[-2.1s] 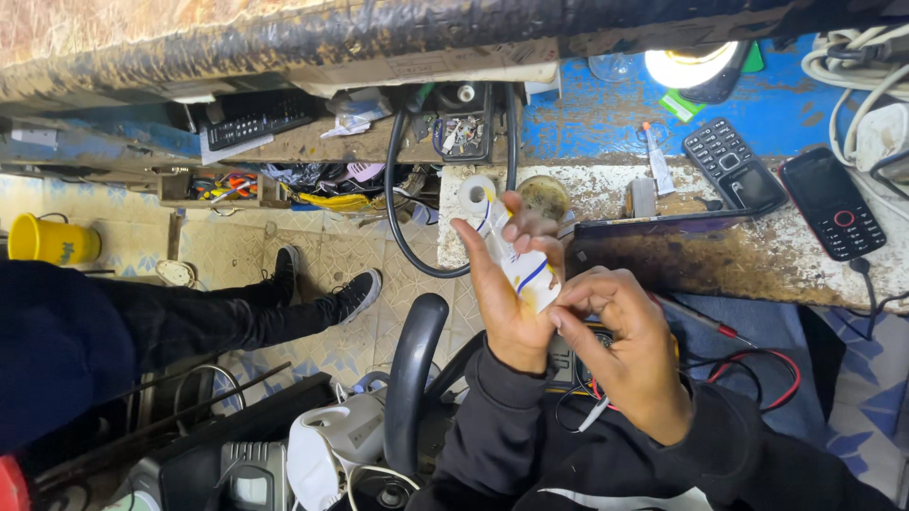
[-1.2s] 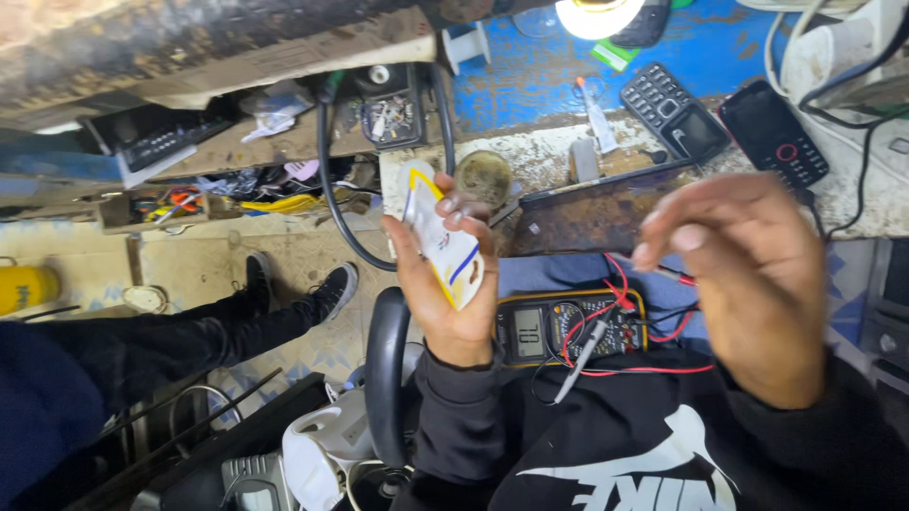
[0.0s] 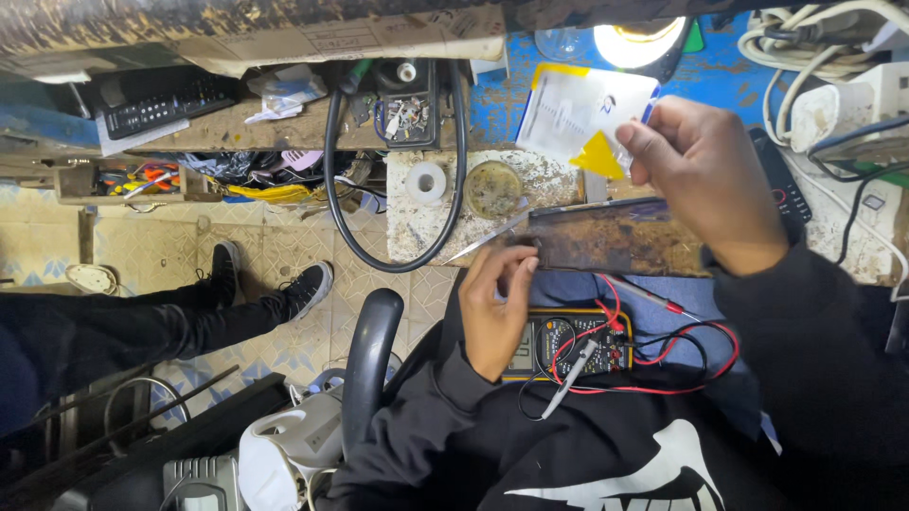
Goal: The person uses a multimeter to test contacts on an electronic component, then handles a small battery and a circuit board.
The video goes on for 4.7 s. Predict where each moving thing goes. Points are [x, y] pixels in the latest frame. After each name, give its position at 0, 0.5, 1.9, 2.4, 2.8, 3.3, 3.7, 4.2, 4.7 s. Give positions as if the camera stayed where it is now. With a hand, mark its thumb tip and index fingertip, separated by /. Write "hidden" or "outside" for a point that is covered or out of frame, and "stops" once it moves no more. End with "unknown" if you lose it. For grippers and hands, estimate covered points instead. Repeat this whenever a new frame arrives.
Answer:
white and yellow plastic packet: [585, 119] [561, 103] stops
right hand: [623, 132]/[633, 160] [699, 239]/[689, 240] [576, 273]/[575, 267] [575, 265]/[574, 262] stops

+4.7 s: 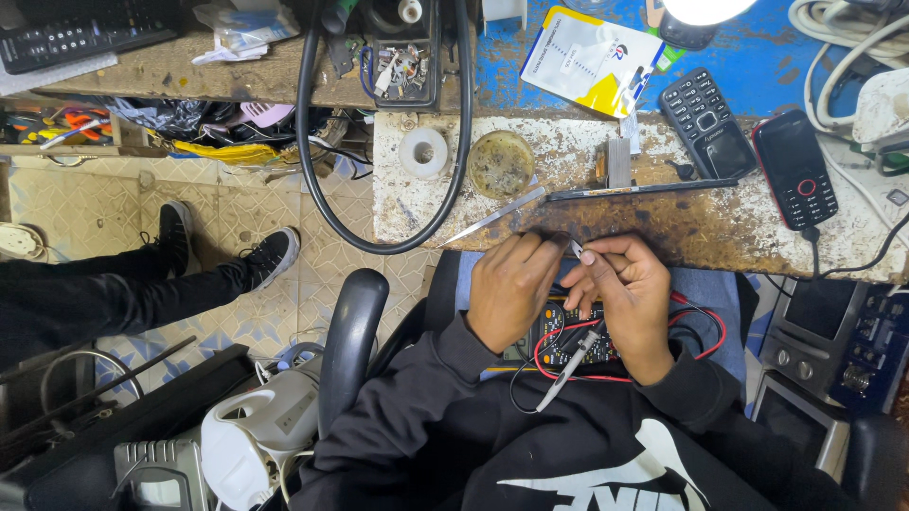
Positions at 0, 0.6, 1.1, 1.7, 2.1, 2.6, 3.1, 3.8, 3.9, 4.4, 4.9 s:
metal tweezers: [578, 250] [578, 251] [579, 251] [583, 250] [593, 253] [640, 305] [722, 398] [721, 397] [720, 397] [717, 392] [716, 389]
tiny metal electronic component: [570, 241] [569, 242] [570, 243] [570, 242] [594, 272] [638, 328] [669, 381] [662, 379] [661, 377] [658, 371] [657, 366]
left hand: [557, 252]/[563, 243] [557, 254]/[562, 244] [559, 254]/[564, 244] [559, 250]/[561, 245] [557, 254]/[565, 249] [630, 325]/[623, 321] [660, 388]/[663, 371] [655, 384]/[652, 367] [653, 383]/[651, 366] [652, 379]/[648, 359] [650, 377]/[649, 357]
right hand: [588, 253]/[587, 249] [589, 253]/[588, 250] [589, 254]/[588, 250] [595, 253]/[593, 250] [607, 256]/[604, 251] [684, 337]/[679, 317] [693, 402]/[697, 385] [691, 396]/[691, 375] [690, 395]/[690, 374] [691, 387]/[693, 371] [688, 385]/[691, 368]

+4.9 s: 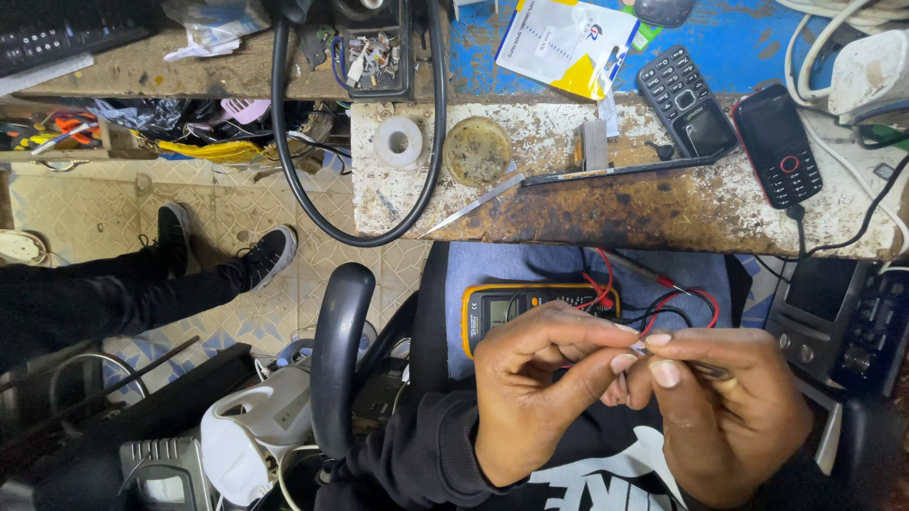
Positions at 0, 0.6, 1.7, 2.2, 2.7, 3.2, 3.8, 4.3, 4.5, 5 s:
right hand: [671, 364]/[674, 347] [670, 363]/[674, 347] [669, 360]/[674, 346] [670, 360]/[674, 346] [668, 358]/[675, 344] [662, 353]/[671, 345] [657, 351]/[665, 342] stops

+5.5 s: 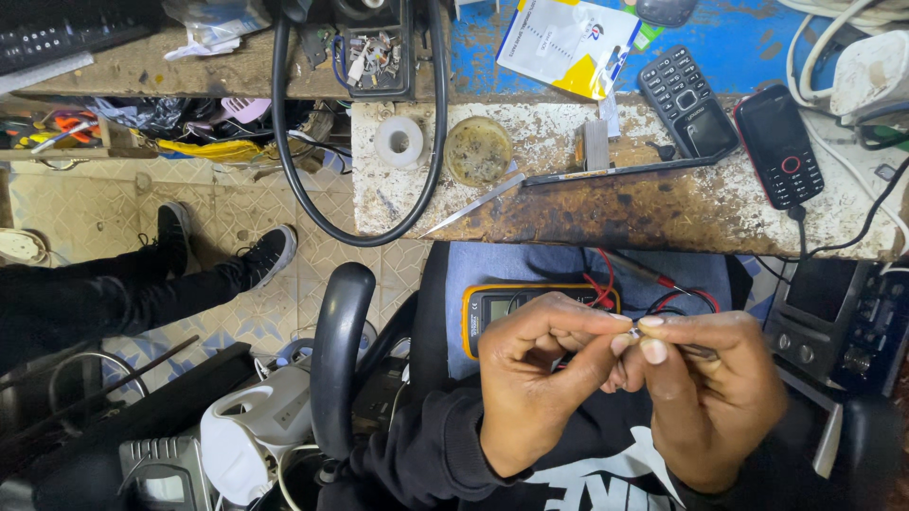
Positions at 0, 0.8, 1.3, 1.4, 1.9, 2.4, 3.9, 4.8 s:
metal tweezers: [689, 349] [678, 324] [656, 305] [650, 302] [642, 281] [646, 276] [622, 262] [641, 261]
tiny metal electronic component: [633, 331] [630, 319] [619, 296] [615, 290] [611, 276] [611, 270] [598, 255] [601, 258]
left hand: [624, 340]/[626, 325] [618, 325]/[617, 316] [613, 304]/[613, 292] [610, 298]/[610, 287] [604, 287]/[602, 271] [606, 282]/[607, 264] [590, 256]/[587, 241] [592, 259]/[584, 247]
right hand: [655, 341]/[662, 334] [646, 327]/[648, 321] [632, 310]/[642, 299] [629, 307]/[639, 295] [621, 285]/[629, 281] [622, 276]/[627, 272] [612, 257]/[614, 253] [624, 253]/[611, 245]

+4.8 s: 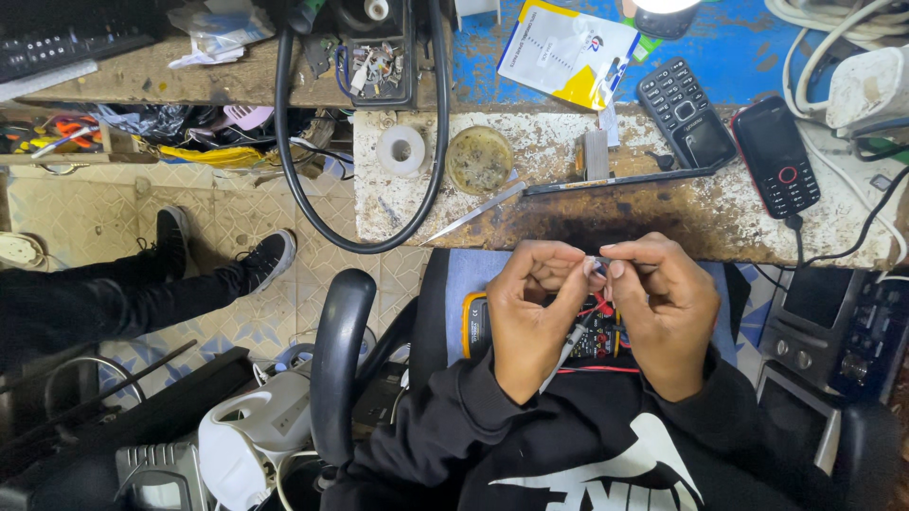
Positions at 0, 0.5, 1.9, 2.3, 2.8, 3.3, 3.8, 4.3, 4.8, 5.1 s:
metal tweezers: [636, 267] [640, 268] [607, 277] [606, 279] [613, 276] [621, 272] [630, 268] stops
tiny metal electronic component: [596, 264] [596, 265] [586, 260] [585, 258] [579, 255] [581, 255] [589, 260] stops
left hand: [588, 264]/[580, 253] [589, 265]/[581, 253] [574, 259]/[566, 251] [578, 254]/[567, 241] [576, 251]/[563, 239] [573, 251]/[559, 237] [580, 254]/[564, 242] [581, 254]/[567, 244] [583, 257]/[575, 254] [582, 259]/[579, 256]
right hand: [619, 259]/[606, 251] [622, 258]/[608, 252] [593, 259]/[589, 266] [591, 258]/[587, 264] [587, 266]/[574, 265] [590, 272]/[577, 269] [614, 262]/[608, 253] [608, 265]/[602, 256] stops

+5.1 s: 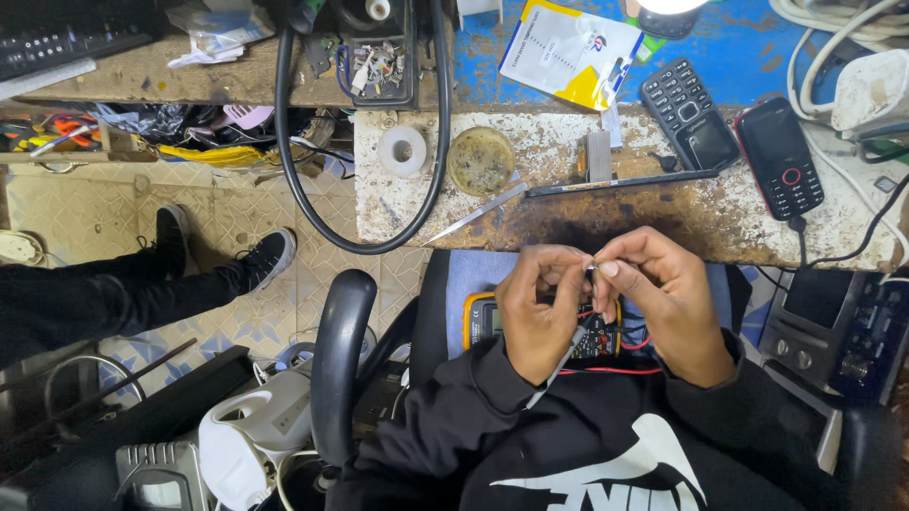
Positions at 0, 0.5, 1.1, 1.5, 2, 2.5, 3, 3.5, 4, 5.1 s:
metal tweezers: [625, 264] hidden hidden hidden [607, 268] [611, 267] [638, 265] [658, 268] stops
tiny metal electronic component: [589, 267] [585, 261] [584, 261] [584, 255] [584, 245] [586, 245] hidden hidden hidden hidden
left hand: [584, 259]/[581, 256] [574, 254]/[574, 259] [579, 255]/[576, 260] [578, 249]/[570, 251] [576, 242]/[561, 237] [583, 242]/[565, 229] [593, 245]/[597, 236] [604, 252]/[612, 235] [597, 237]/[605, 231] [582, 235]/[591, 229]
right hand: [608, 262]/[598, 258] [596, 269]/[595, 257] [593, 268]/[594, 265] [588, 262]/[593, 256] [588, 255]/[589, 255] [586, 252]/[588, 250] [612, 249]/[616, 246] [630, 253]/[635, 250] stops

